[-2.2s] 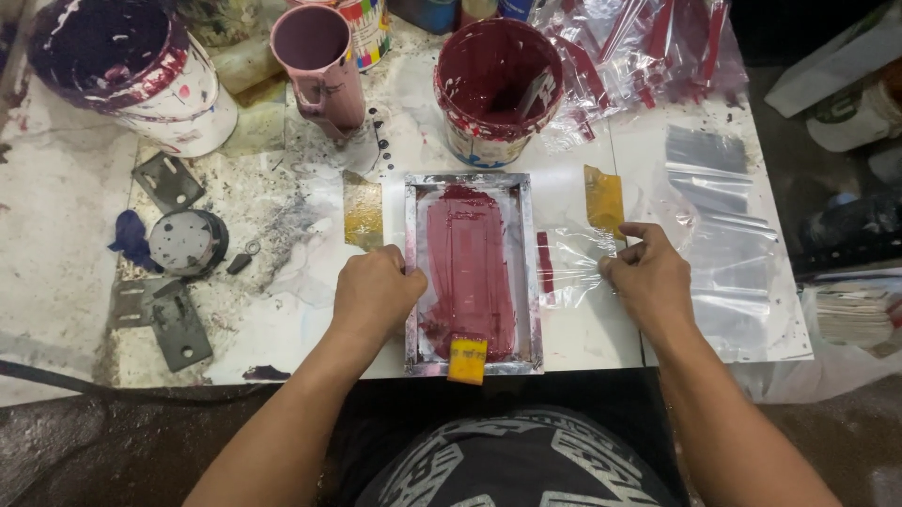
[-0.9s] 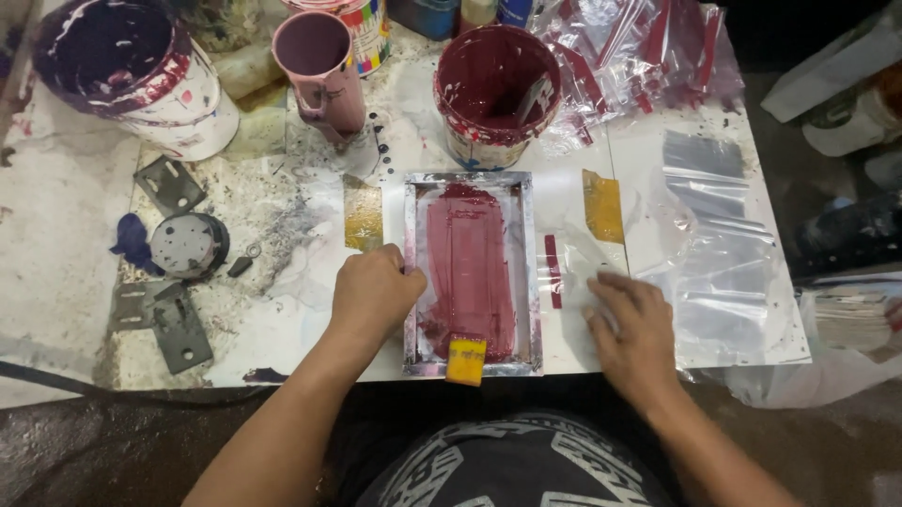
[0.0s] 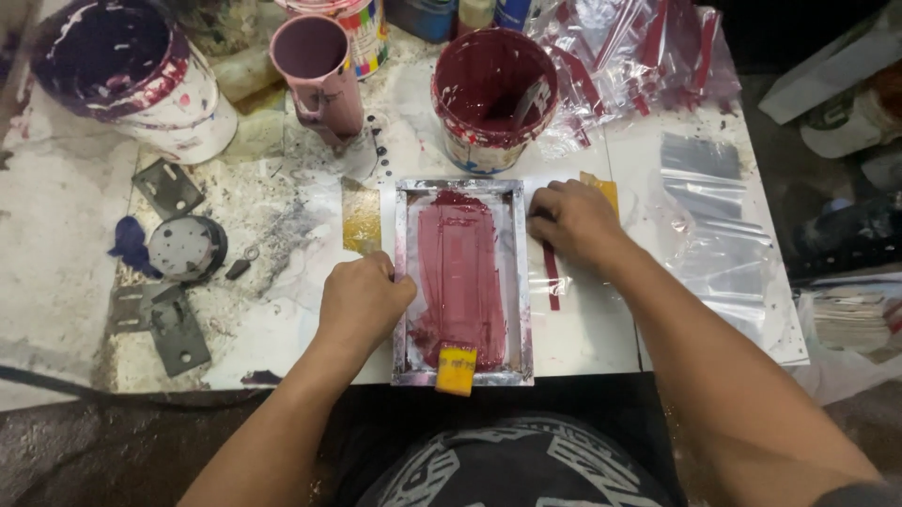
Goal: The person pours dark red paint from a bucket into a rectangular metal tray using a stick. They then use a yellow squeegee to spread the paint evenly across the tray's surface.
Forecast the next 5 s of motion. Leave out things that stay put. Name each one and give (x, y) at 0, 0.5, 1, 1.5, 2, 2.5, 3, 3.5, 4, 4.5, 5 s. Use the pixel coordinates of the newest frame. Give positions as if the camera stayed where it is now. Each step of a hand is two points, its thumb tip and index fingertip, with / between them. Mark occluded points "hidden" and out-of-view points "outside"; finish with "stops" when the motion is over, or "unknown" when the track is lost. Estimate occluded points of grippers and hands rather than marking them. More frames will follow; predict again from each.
metal screen frame with red paint: (462, 282) (463, 282) (463, 279) (457, 277) (454, 273) (453, 268) (458, 269) (459, 271) (453, 264) (451, 265) (473, 284)
left hand: (400, 282)/(386, 285) (401, 283)/(388, 284) (402, 281)/(389, 283) (395, 282)/(383, 279) (383, 275)/(364, 290) (393, 273)/(379, 270) (396, 275)/(386, 271) (399, 276)/(385, 272) (390, 272)/(379, 270) (393, 272)/(378, 272) (410, 286)/(397, 303)
right hand: (531, 229)/(536, 218) (532, 245)/(528, 235) (544, 235)/(543, 228) (588, 309)/(578, 291) (482, 400)/(479, 330) (608, 255)/(622, 236) (609, 262)/(623, 241) (584, 318)/(609, 280) (527, 342)/(538, 281) (526, 320)/(511, 281) (581, 353)/(568, 325)

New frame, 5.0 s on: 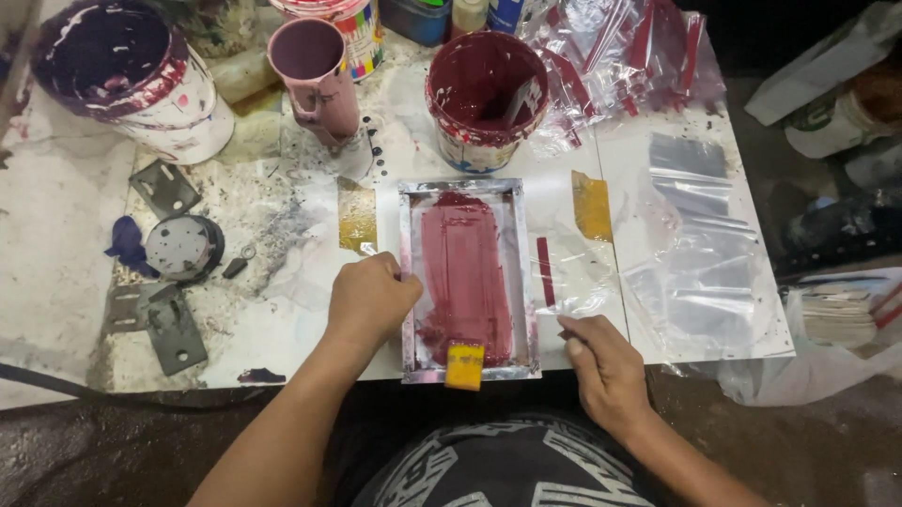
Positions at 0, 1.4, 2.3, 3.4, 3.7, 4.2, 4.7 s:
metal screen frame with red paint: (467, 279) (486, 280) (503, 277) (487, 282) (491, 284) (486, 287) (469, 290)
yellow squeegee: (465, 366) (486, 365) (506, 364) (493, 367) (493, 371) (492, 373) (476, 377)
left hand: (405, 282)/(392, 298) (421, 285)/(406, 300) (371, 282)/(359, 291) (364, 292)/(361, 291) (351, 271)/(330, 252) (411, 305)/(408, 292) (415, 310)/(403, 301)
right hand: (573, 345)/(560, 318) (536, 337)/(557, 332) (559, 336)/(576, 334) (548, 339)/(562, 336) (550, 344)/(565, 341) (548, 345)/(563, 343) (532, 348)/(549, 345)

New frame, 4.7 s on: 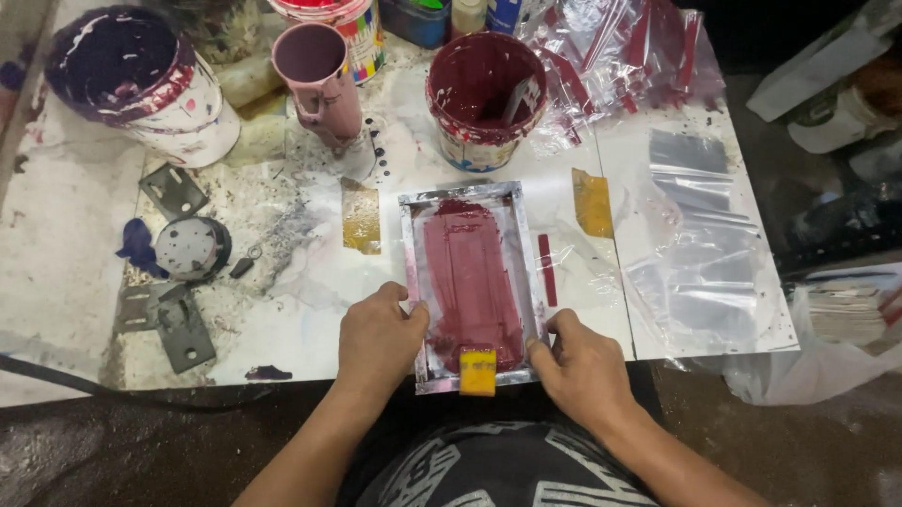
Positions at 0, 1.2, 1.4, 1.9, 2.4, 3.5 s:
metal screen frame with red paint: (471, 286) (424, 265) (435, 271) (466, 272) (487, 274) (492, 274)
yellow squeegee: (478, 372) (428, 350) (437, 355) (467, 355) (486, 355) (492, 354)
left hand: (417, 306)/(405, 298) (364, 287)/(352, 281) (376, 291)/(362, 294) (410, 290)/(399, 291) (431, 289)/(418, 292) (435, 290)/(426, 291)
right hand: (533, 343)/(550, 340) (487, 363)/(495, 301) (524, 348)/(540, 288) (570, 345)/(584, 305) (559, 361)/(556, 328) (558, 367)/(562, 324)

